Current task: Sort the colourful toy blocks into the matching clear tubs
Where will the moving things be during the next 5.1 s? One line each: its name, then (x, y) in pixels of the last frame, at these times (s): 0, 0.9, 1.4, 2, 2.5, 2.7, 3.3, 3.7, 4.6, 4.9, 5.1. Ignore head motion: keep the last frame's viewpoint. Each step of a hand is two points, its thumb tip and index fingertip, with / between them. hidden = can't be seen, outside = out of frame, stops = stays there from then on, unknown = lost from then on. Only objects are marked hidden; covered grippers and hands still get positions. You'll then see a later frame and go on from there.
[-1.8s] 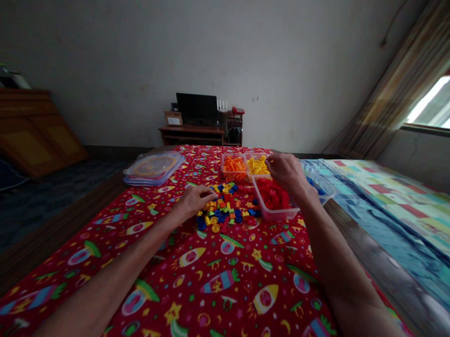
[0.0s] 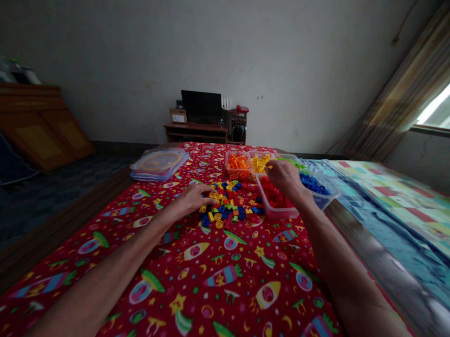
yellow toy block: hidden hidden (220, 196) (262, 164) hidden hidden hidden hidden hidden hidden hidden
left hand: (216, 200)/(216, 195) (214, 204)/(213, 202) (221, 198)/(221, 200) (207, 193)/(208, 196) (204, 208)/(211, 198) (205, 203)/(210, 202) (217, 187)/(216, 195) (201, 205)/(203, 203) (209, 199)/(207, 199) (204, 199)/(204, 200) (204, 200)/(204, 201)
right hand: (268, 169)/(266, 170) (227, 197)/(228, 200) (226, 200)/(221, 195) (261, 167)/(259, 162) (274, 152)/(270, 155) (273, 147)/(267, 149) (226, 188)/(222, 188) (231, 186)/(226, 180) (240, 180)/(233, 174) (240, 179)/(235, 173) (238, 180)/(232, 175)

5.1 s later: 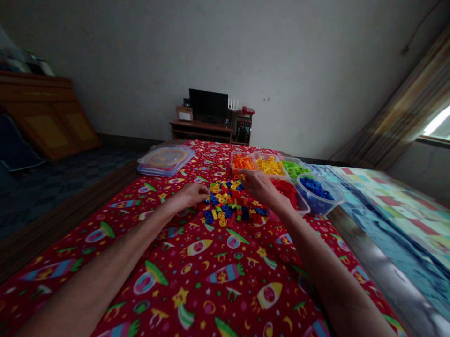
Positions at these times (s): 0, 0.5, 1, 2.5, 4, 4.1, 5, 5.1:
yellow toy block: hidden hidden hidden hidden (224, 195) (224, 194) (230, 191) (233, 190)
left hand: (208, 198)/(209, 199) (225, 190)/(222, 187) (228, 192)/(226, 185) (204, 184)/(208, 181) (224, 197)/(223, 198) (223, 196)/(222, 197) (231, 193)/(227, 194) (233, 191)/(230, 194)
right hand: (244, 179)/(238, 175) (229, 193)/(221, 192) (227, 198)/(220, 193) (208, 187)/(210, 185) (242, 185)/(239, 185) (249, 180)/(245, 180) (274, 172)/(268, 172) (255, 185)/(248, 182)

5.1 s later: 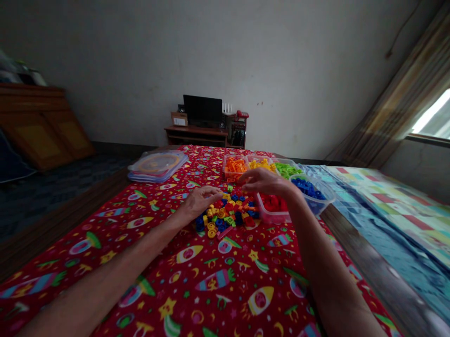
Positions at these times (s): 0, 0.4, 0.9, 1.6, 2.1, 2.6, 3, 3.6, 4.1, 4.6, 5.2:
left hand: (224, 195)/(221, 198) (221, 189)/(221, 195) (210, 212)/(214, 204) (210, 205)/(212, 205) (199, 200)/(207, 198) (199, 204)/(205, 199) (205, 204)/(205, 206) (214, 198)/(208, 194) (214, 190)/(214, 188) (218, 189)/(213, 179) (204, 193)/(207, 186)
right hand: (245, 188)/(238, 185) (222, 196)/(223, 198) (259, 159)/(261, 162) (229, 189)/(228, 193) (205, 217)/(204, 212) (221, 201)/(222, 198) (219, 201)/(221, 200) (215, 198)/(212, 194) (214, 197)/(207, 192) (213, 200)/(209, 199) (257, 157)/(258, 154)

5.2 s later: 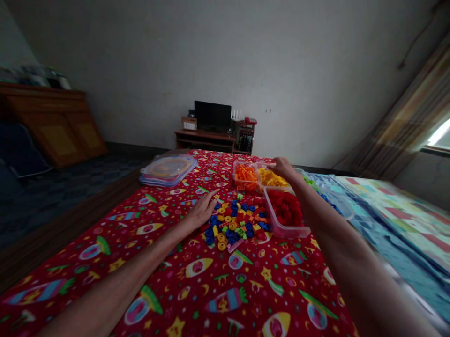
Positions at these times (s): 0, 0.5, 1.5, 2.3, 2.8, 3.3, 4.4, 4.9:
left hand: (215, 201)/(217, 193) (216, 212)/(224, 208) (211, 216)/(214, 216) (213, 220)/(219, 217) (219, 216)/(221, 213) (229, 204)/(225, 198) (202, 221)/(209, 217) (209, 218)/(214, 214)
right hand: (269, 165)/(270, 163) (241, 197)/(238, 200) (227, 220)/(224, 217) (229, 220)/(228, 219) (230, 209)/(228, 210) (226, 213)/(218, 206) (336, 173)/(330, 181) (260, 189)/(260, 196)

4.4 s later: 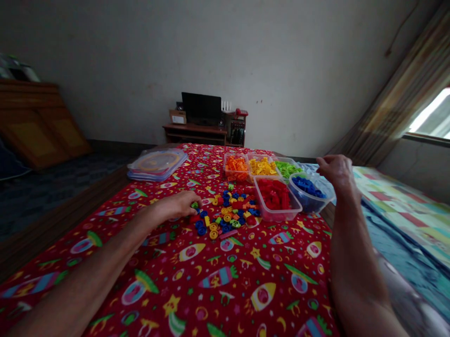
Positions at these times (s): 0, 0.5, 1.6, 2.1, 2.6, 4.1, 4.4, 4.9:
left hand: (193, 212)/(200, 208) (200, 209)/(205, 205) (212, 200)/(213, 194) (202, 206)/(204, 203) (202, 213)/(208, 203) (221, 193)/(219, 184) (224, 185)/(220, 178) (214, 192)/(217, 192)
right hand: (318, 159)/(313, 167) (247, 177)/(248, 184) (236, 181)/(239, 182) (306, 170)/(310, 173) (246, 190)/(237, 190) (269, 169)/(265, 169) (224, 195)/(221, 195) (282, 183)/(272, 181)

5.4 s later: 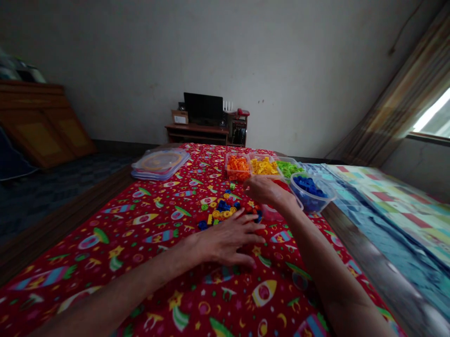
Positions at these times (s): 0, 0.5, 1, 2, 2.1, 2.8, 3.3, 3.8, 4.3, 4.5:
left hand: (253, 265)/(266, 245) (232, 219)/(236, 212) (241, 226)/(250, 223) (220, 203)/(222, 204) (220, 202)/(222, 204) (221, 195)/(221, 199) stops
right hand: (249, 189)/(249, 194) (250, 190)/(248, 195) (252, 189)/(245, 190) (282, 164)/(279, 165) (294, 163)/(290, 163) (285, 161)/(279, 164) (312, 193)/(323, 193) unknown

